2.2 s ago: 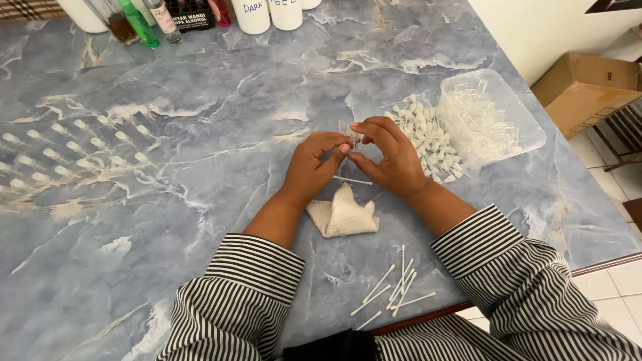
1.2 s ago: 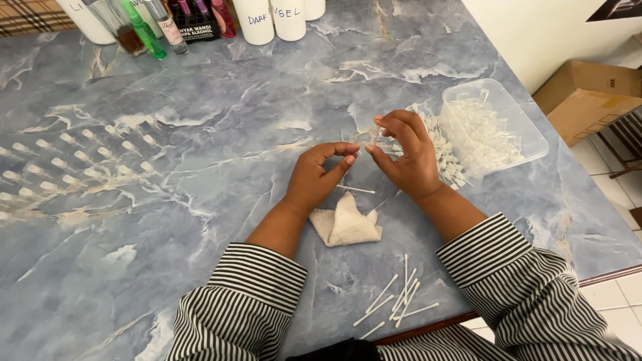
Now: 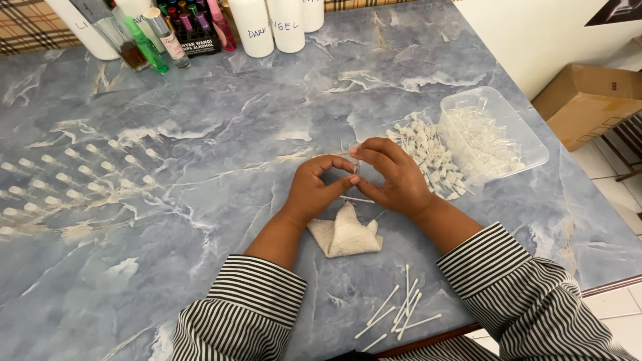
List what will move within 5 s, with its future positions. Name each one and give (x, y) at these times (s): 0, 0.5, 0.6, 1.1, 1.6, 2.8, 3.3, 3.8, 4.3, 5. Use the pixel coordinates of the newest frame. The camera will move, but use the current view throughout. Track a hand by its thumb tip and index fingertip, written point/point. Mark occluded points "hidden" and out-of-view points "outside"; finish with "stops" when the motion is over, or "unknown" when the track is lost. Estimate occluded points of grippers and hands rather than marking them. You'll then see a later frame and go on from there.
small clear vial with white spray cap: (355, 165) (359, 161) (358, 162) (357, 164) (359, 161) (361, 160) (355, 158) (358, 159) (335, 156) (93, 211)
left hand: (359, 178)/(354, 169) (357, 174)/(357, 159) (358, 173)/(358, 162) (359, 178)/(356, 167) (359, 177)/(359, 170) (361, 172)/(361, 167) (355, 170)/(355, 157) (358, 174)/(355, 152) (333, 165)/(336, 149) (115, 214)/(95, 200)
right hand: (351, 174)/(351, 152) (356, 168)/(358, 144) (352, 171)/(352, 147) (354, 173)/(353, 150) (356, 172)/(355, 147) (358, 169)/(359, 142) (357, 168)/(362, 137) (360, 164)/(356, 142) (343, 162)/(343, 135) (107, 209)/(98, 189)

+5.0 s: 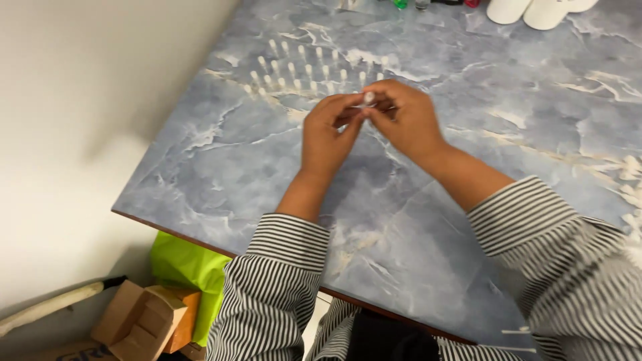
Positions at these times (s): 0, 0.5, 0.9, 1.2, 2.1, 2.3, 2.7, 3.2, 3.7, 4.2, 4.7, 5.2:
small clear vial with white spray cap: (367, 101) (288, 105) (279, 100) stops
left hand: (366, 112)/(363, 94) (286, 122)/(283, 101) (286, 124)/(276, 104) (285, 124)/(275, 104) (286, 122)/(275, 103) (286, 123)/(273, 104) (286, 123)/(274, 104) (282, 126)/(276, 117) (336, 151)/(334, 144) (498, 194)/(514, 177) (580, 203)/(596, 173) (581, 211)/(597, 184)
right hand: (363, 105)/(365, 86) (291, 110)/(289, 96) (287, 109)/(283, 91) (287, 108)/(282, 91) (285, 108)/(281, 97) (288, 108)/(283, 96) (288, 108)/(285, 100) (292, 116)/(292, 105) (346, 149)/(340, 139) (530, 207)/(527, 191) (556, 215)/(557, 209) (575, 210)/(571, 210)

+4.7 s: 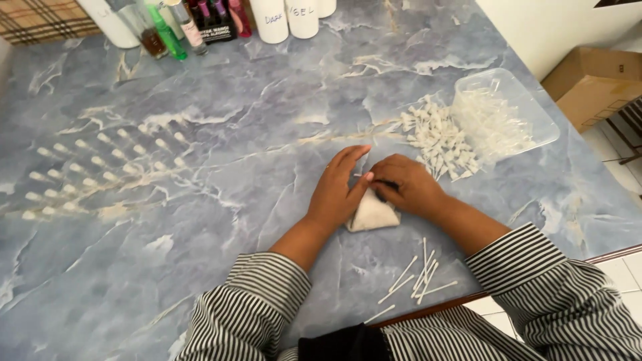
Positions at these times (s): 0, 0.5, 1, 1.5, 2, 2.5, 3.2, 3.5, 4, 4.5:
small clear uncapped vial: hidden hidden hidden hidden hidden (517, 108) (438, 115) (370, 134) (355, 136) (358, 133)
white cotton swab: (361, 175) (366, 174) (379, 173) hidden hidden hidden (369, 180) stops
left hand: (370, 174)/(368, 146) (375, 179)/(375, 153) (393, 173)/(400, 148) (488, 115)/(494, 105) (507, 121)/(517, 116) (513, 110)/(519, 111) (438, 116)/(443, 104) (368, 135)/(372, 124) (349, 137)/(353, 125) (355, 139)/(355, 125)
right hand: (371, 186)/(370, 181) (374, 179)/(372, 180) (399, 173)/(392, 167) (529, 92)/(531, 81) (532, 119)/(515, 113) (535, 120)/(512, 107) (434, 125)/(443, 99) (368, 144)/(373, 115) (358, 150)/(360, 123) (360, 147)/(360, 124)

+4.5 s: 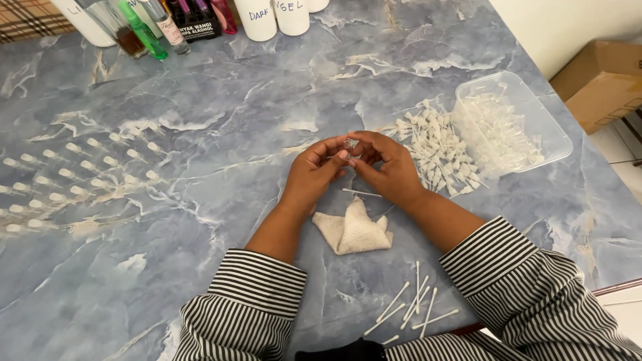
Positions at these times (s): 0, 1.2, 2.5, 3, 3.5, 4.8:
right hand: (351, 161)/(351, 136) (360, 148)/(358, 137) (356, 152)/(354, 143) (357, 150)/(362, 128) (353, 155)/(357, 137) (352, 159)/(356, 147)

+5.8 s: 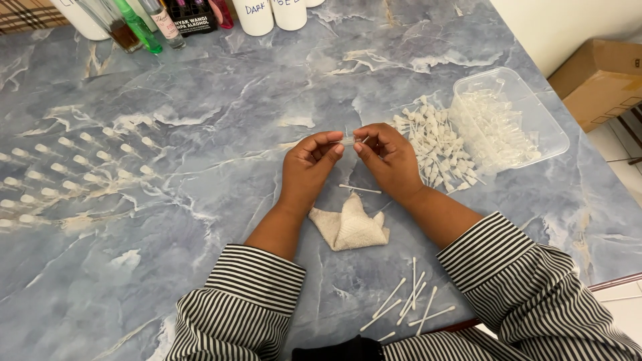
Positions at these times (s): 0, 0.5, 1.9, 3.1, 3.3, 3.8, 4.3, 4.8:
small clear uncapped vial: (346, 141) (352, 148) (337, 140) (325, 138) (327, 141) (331, 144) (332, 146) (323, 135)
white cotton swab: (360, 189) (360, 189) (360, 189) (371, 137) (371, 139) (362, 149) (360, 152) (359, 165)
left hand: (344, 145)/(340, 131) (353, 155)/(348, 139) (343, 145)/(340, 129) (331, 146)/(329, 126) (336, 149)/(332, 129) (337, 153)/(336, 136) (337, 155)/(338, 138) (329, 141)/(327, 126)
right hand: (358, 143)/(358, 134) (349, 153)/(353, 138) (366, 175)/(365, 169) (384, 148)/(383, 136) (383, 148)/(379, 139) (378, 154)/(374, 150) (378, 157)/(373, 152) (373, 171)/(371, 162)

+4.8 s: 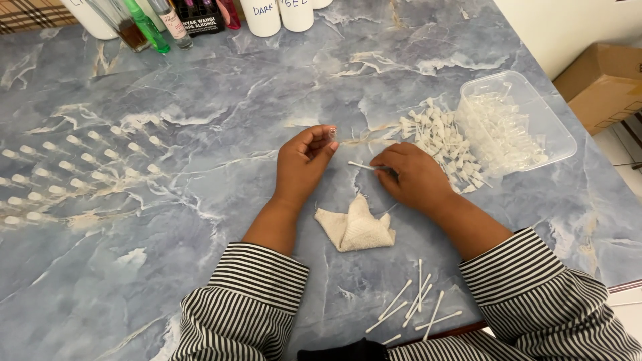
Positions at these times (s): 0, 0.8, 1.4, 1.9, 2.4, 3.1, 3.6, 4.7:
small clear uncapped vial: (330, 136) (336, 132) (352, 141) (366, 153) (370, 151) (365, 146) (368, 150) (368, 151)
folded cream cloth: (356, 227) (362, 183) (390, 149) (379, 155) (383, 159) (381, 164) stops
left hand: (336, 143)/(334, 127) (343, 141)/(340, 124) (361, 151)/(355, 130) (371, 161)/(362, 143) (373, 161)/(365, 146) (366, 156)/(361, 136) (367, 159)/(368, 144) (366, 156)/(366, 139)
right hand: (378, 173)/(377, 164) (373, 182)/(369, 163) (400, 140)/(408, 145) (374, 162)/(382, 159) (379, 158)/(384, 155) stops

